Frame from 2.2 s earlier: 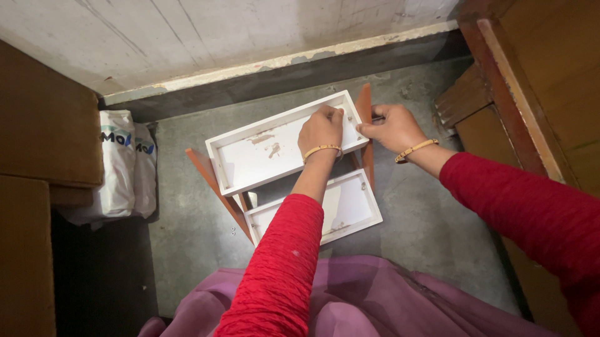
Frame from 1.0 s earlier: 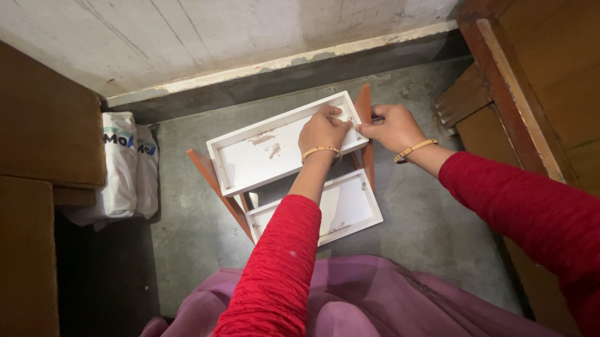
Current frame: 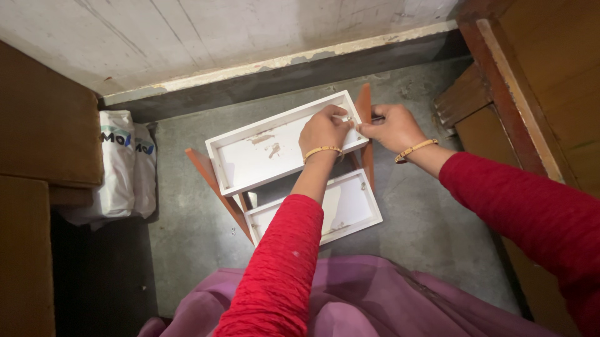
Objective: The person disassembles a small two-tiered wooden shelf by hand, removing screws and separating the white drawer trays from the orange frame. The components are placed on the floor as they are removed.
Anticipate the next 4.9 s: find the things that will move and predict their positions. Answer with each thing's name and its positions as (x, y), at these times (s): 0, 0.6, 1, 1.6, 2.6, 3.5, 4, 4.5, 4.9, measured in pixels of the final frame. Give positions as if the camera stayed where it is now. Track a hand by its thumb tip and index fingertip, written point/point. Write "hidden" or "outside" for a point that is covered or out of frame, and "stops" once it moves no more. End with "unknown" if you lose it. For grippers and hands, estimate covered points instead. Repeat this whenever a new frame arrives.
left hand: (350, 125)/(344, 115) (348, 118)/(344, 120) (346, 115)/(340, 119) (311, 144)/(309, 145) (219, 259)/(221, 260) (184, 244)/(189, 250) (302, 171)/(301, 173) (353, 137)/(349, 140) (357, 144)/(347, 144)
right hand: (362, 128)/(364, 117) (360, 128)/(363, 117) (362, 128)/(365, 117) (344, 126)/(342, 115) (245, 278)/(243, 271) (242, 251)/(228, 252) (349, 120)/(349, 110) (373, 134)/(368, 136) (368, 138)/(368, 137)

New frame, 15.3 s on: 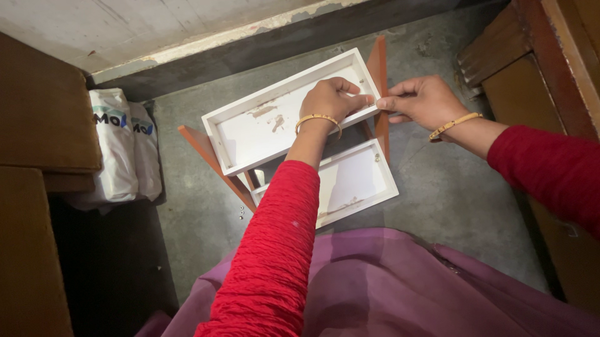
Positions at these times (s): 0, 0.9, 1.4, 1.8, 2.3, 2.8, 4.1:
left hand: (370, 102)/(355, 97) (369, 102)/(365, 104) (366, 99)/(362, 108) (363, 100)/(369, 101) (362, 102)/(367, 105) (369, 105)/(365, 107) (371, 100)/(362, 106)

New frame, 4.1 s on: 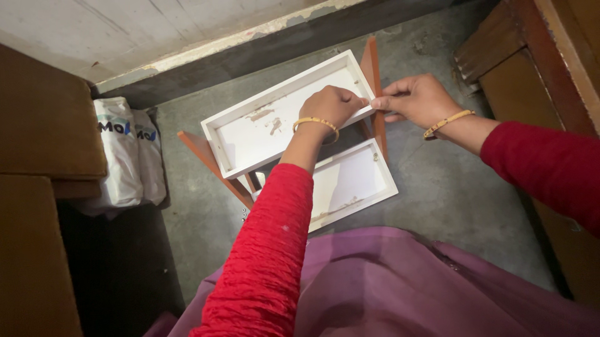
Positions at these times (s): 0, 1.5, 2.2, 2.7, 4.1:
left hand: (367, 101)/(358, 107) (350, 109)/(353, 102) (350, 110)/(358, 105) (351, 101)/(353, 103) (230, 223)/(229, 221)
right hand: (377, 102)/(378, 100) (377, 99)/(378, 97) (378, 99)/(380, 96) (378, 99)/(379, 96) (228, 223)/(228, 218)

